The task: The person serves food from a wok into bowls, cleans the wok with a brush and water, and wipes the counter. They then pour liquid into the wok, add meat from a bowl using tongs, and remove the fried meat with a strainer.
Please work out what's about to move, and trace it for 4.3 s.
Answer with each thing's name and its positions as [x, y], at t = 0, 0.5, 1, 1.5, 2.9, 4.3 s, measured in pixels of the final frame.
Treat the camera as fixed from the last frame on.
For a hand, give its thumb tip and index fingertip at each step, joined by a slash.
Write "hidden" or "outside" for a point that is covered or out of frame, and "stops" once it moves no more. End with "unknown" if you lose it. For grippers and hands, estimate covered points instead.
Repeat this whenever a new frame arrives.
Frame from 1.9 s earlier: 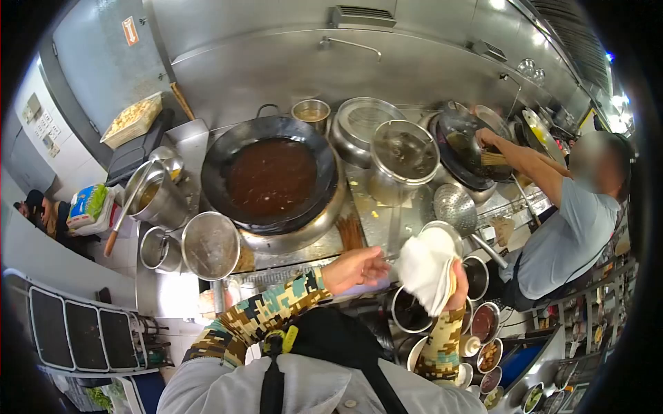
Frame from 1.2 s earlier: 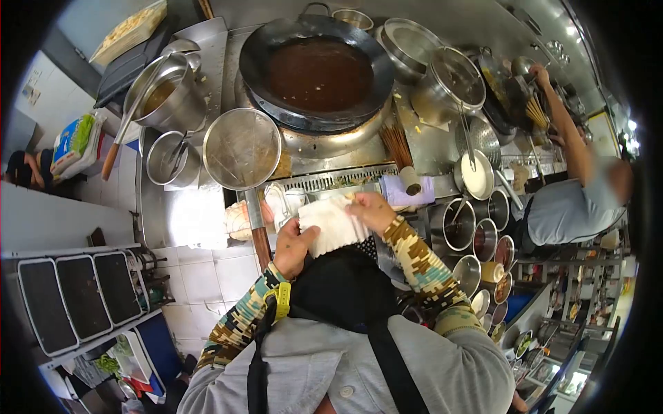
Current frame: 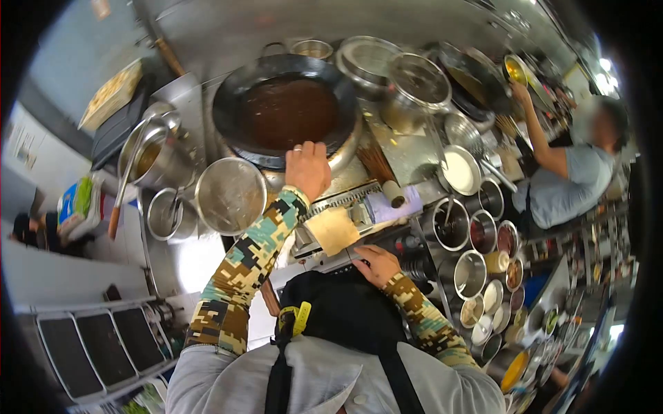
clear plastic bowl: hidden outside outside outside [401, 260] [411, 174]
metal tongs: [173, 207] hidden hidden hidden [164, 211] [165, 233]
pale pink meat pieces: hidden outside outside outside [394, 259] [408, 177]
left hand: [324, 162]/[321, 155] [322, 155]/[317, 147] [394, 341]/[401, 330] [417, 375]/[425, 367] [154, 207]/[152, 201] [171, 253]/[160, 256]
right hand: [357, 264]/[359, 251] [392, 331]/[394, 327] outside outside [425, 286]/[421, 283] [436, 193]/[432, 194]

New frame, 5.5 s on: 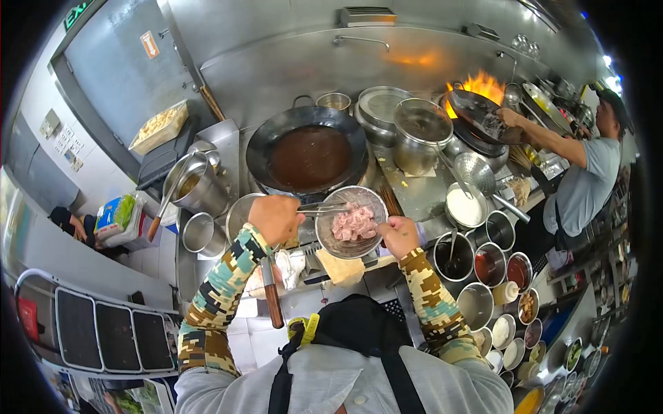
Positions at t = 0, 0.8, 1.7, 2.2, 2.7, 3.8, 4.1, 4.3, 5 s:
clear plastic bowl: [351, 221] [381, 219] [401, 215] [400, 211] [391, 204] [387, 204] [390, 204] [386, 202] [392, 204]
metal tongs: [321, 208] [288, 166] [307, 175] [367, 202] [285, 169] [302, 177] [346, 168] [377, 206] [363, 197]
pale pink meat pieces: [354, 223] [381, 220] [400, 218] [397, 210] [390, 207] stops
left hand: [302, 216]/[290, 212] [280, 177]/[268, 172] [298, 178]/[287, 176] [352, 217]/[344, 208] [273, 181]/[264, 180] [284, 183]/[280, 179] [325, 180]/[316, 170] [353, 210]/[345, 207] [339, 205]/[334, 201]
right hand: [380, 226]/[383, 235] [401, 227]/[401, 240] [415, 223]/[415, 232] [416, 222]/[415, 230] [406, 215]/[407, 225] [402, 214]/[403, 223] [406, 216]/[408, 227] [406, 215]/[407, 225] [411, 218]/[411, 227]

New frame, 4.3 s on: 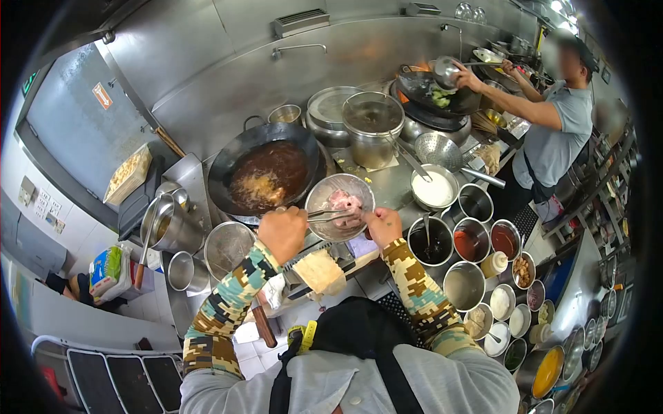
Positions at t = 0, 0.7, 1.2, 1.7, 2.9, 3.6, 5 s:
clear plastic bowl: [340, 207] [347, 208] [352, 204] [368, 209] [329, 212] [337, 208] [344, 206]
metal tongs: [326, 215] [314, 209] [292, 159] [265, 138] [232, 175] [298, 204] [281, 173]
pale pink meat pieces: [344, 208] [343, 211] [343, 202] [360, 216] [331, 221] [340, 216] [345, 221]
left hand: [303, 225]/[295, 223] [292, 222]/[286, 219] [271, 169]/[263, 168] [249, 147]/[242, 144] [213, 188]/[206, 190] [275, 208]/[269, 203] [268, 179]/[258, 176]
right hand: [364, 215]/[367, 224] [371, 216]/[374, 225] [378, 212]/[377, 221] [388, 220]/[390, 229] [355, 217]/[359, 226] [363, 215]/[368, 226] [368, 216]/[371, 226]

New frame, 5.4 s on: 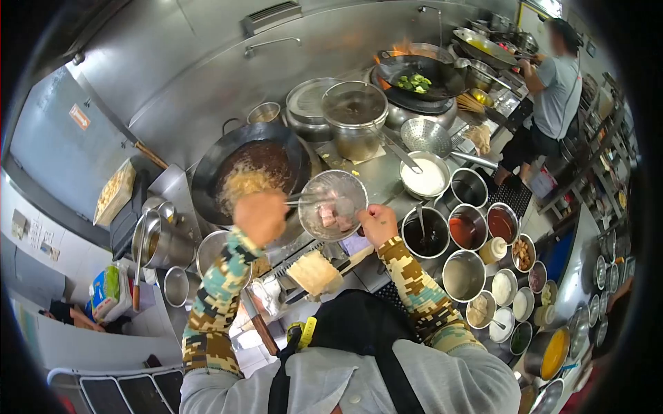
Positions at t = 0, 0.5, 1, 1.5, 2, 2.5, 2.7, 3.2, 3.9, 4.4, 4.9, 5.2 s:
clear plastic bowl: [333, 205] [341, 204] [340, 205] [329, 207] [350, 221] [349, 250] [344, 265] [344, 309] outside outside stops
metal tongs: [304, 200] [268, 178] [256, 186] [297, 217] [227, 203] [194, 298] [183, 293] hidden hidden hidden hidden hidden
pale pink meat pieces: [335, 217] [344, 218] [352, 223] [347, 225] [249, 188] stops
left hand: [283, 210]/[273, 210] [253, 197]/[247, 192] [239, 199]/[232, 200] [275, 225]/[268, 216] [212, 214]/[205, 214] [182, 298]/[192, 299] [175, 296]/[186, 297] [170, 294]/[185, 288] [408, 372]/[413, 366] [417, 408]/[419, 404] [392, 396]/[393, 391] [395, 399]/[397, 394]
right hand: [359, 213]/[362, 221] [367, 212]/[372, 223] [367, 212]/[370, 223] [358, 212]/[365, 224] [375, 225]/[379, 234] [377, 251]/[380, 256] [374, 269]/[375, 274] [365, 328]/[364, 328] outside outside outside unknown

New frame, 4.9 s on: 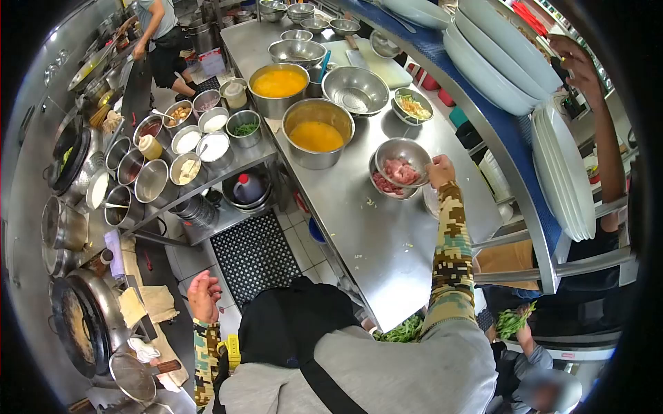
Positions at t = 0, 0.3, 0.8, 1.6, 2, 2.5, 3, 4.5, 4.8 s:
small steel bowl: [403, 162] [415, 148] [190, 218] [96, 258] [98, 237] [105, 230] [98, 238] [94, 258] [79, 273]
metal tongs: hidden hidden outside outside outside outside outside outside [73, 365]
mesh strainer with wooden handle: [133, 377] [133, 377] [133, 377] [123, 388] [97, 395] [77, 325] [82, 331] stops
red meat slices: [401, 171] [411, 159] [190, 228] [101, 266] [102, 245] [109, 237] [103, 247] [97, 261] [83, 273]
left hand: [204, 275]/[207, 272] [206, 273]/[210, 269] [144, 319]/[145, 314] [156, 380]/[153, 390] [129, 388]/[122, 397] [102, 359]/[87, 358] [117, 390]/[116, 396] outside [82, 374]/[84, 380]
right hand: [427, 163]/[433, 161] [437, 160]/[441, 154] [191, 215]/[193, 208] [82, 257]/[82, 251] [83, 226]/[83, 219] [91, 215]/[91, 208] [85, 230]/[85, 224] [78, 237]/[78, 231] [65, 251]/[64, 247]

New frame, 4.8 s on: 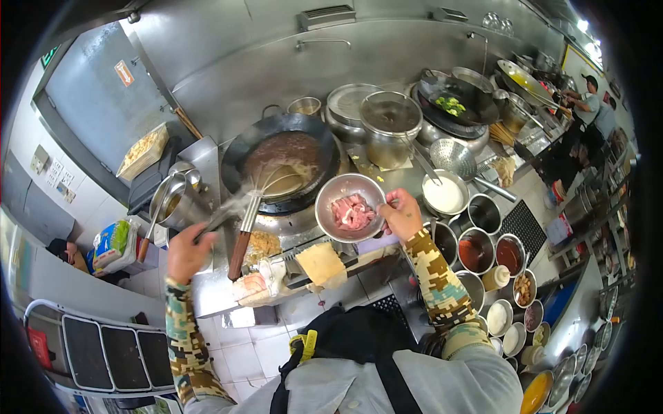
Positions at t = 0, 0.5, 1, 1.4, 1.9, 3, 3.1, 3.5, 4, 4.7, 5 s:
small steel bowl: [350, 208] [317, 179] [344, 180] [343, 180] [340, 177] [377, 191] [382, 195] [396, 206] [385, 202] [353, 183] [359, 185]
metal tongs: [221, 216] [261, 154] [259, 149] [286, 154] [275, 167] hidden hidden [330, 218] [330, 187] [271, 138] [271, 149]
red meat slices: [351, 212] [303, 167] [336, 183] [336, 183] [333, 184] [369, 194] [373, 200] [387, 210] [379, 206] [350, 190] [355, 194]
left hand: [213, 238]/[206, 232] [241, 167]/[237, 160] [248, 149]/[238, 148] [265, 165]/[260, 155] [259, 173]/[252, 165] [286, 217]/[281, 218] [299, 228]/[297, 229] [320, 227]/[319, 229] [314, 208]/[306, 203] [257, 152]/[251, 147] [260, 148]/[250, 146]
right hand: [379, 207]/[384, 201] [343, 180]/[350, 177] [367, 184]/[374, 182] [370, 180]/[377, 175] [364, 179]/[371, 175] [402, 195]/[410, 194] [406, 200]/[414, 199] [420, 212]/[428, 211] [409, 207]/[415, 205] [378, 186]/[384, 183] [384, 190]/[390, 187]

